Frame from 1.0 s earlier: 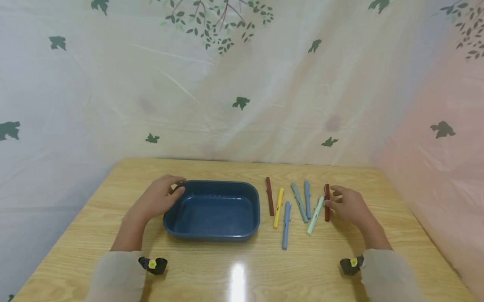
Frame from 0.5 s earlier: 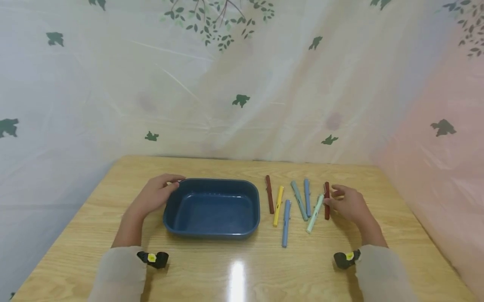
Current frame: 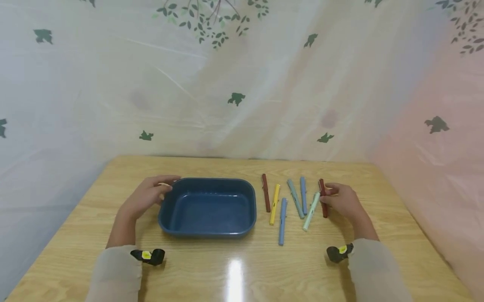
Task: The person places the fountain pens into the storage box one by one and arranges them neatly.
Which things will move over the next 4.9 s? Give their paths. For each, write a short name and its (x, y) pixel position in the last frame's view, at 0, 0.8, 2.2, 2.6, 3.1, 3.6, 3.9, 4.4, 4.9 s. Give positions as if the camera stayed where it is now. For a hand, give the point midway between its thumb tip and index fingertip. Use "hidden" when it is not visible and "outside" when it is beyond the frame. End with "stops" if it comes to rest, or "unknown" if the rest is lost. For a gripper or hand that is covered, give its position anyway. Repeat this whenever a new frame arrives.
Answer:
dark red fountain pen: (324, 198) (322, 195) (288, 164) (260, 161) (233, 165) (205, 180) (197, 190) (192, 205) (188, 209)
right hand: (324, 192) (322, 192) (286, 166) (258, 162) (230, 166) (204, 180) (195, 190) (189, 204) (183, 208)

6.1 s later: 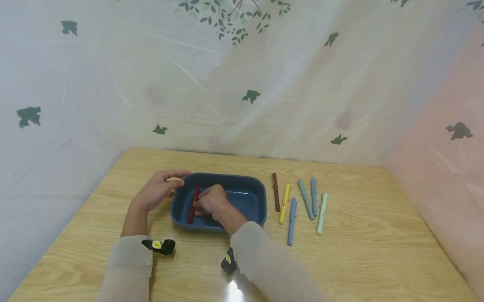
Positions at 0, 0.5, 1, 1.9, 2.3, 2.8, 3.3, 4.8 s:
right hand: (196, 202) (200, 197) (212, 180) (264, 165) (285, 166) (305, 175) (323, 192) (325, 208)

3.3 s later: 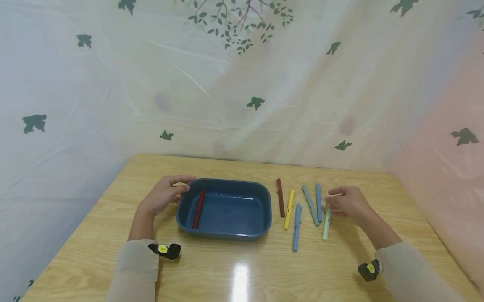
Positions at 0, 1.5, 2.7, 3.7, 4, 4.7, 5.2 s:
pale mint fountain pen: (327, 220) (330, 219) (334, 206) (294, 183) (279, 179) (254, 176) (236, 180)
right hand: (328, 196) (330, 212) (332, 197) (291, 174) (277, 170) (251, 167) (232, 172)

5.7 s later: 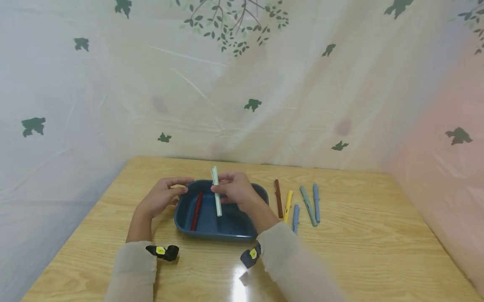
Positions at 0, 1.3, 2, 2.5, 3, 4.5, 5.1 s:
pale mint fountain pen: (217, 191) (207, 210) (204, 211) stops
right hand: (213, 184) (203, 207) (204, 206) (205, 207) (209, 201) (276, 167) (301, 175)

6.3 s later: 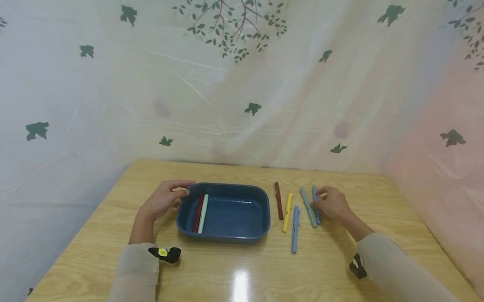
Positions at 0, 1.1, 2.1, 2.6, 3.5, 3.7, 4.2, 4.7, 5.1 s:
blue fountain pen: (317, 206) (324, 199) (314, 182) (295, 179) (257, 179) (251, 182) (233, 190) (221, 197) (218, 202)
right hand: (316, 199) (323, 193) (313, 175) (295, 173) (257, 172) (249, 175) (232, 183) (219, 190) (215, 198)

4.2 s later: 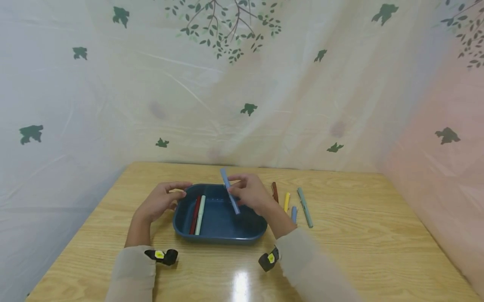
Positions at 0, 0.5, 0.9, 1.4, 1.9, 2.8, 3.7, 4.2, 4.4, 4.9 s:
blue fountain pen: (230, 191) (217, 199) (215, 203) (213, 212) (210, 215) (205, 215) stops
right hand: (228, 184) (215, 191) (212, 199) (212, 208) (208, 212) (206, 212) (209, 211) (213, 199) (214, 194) (221, 187)

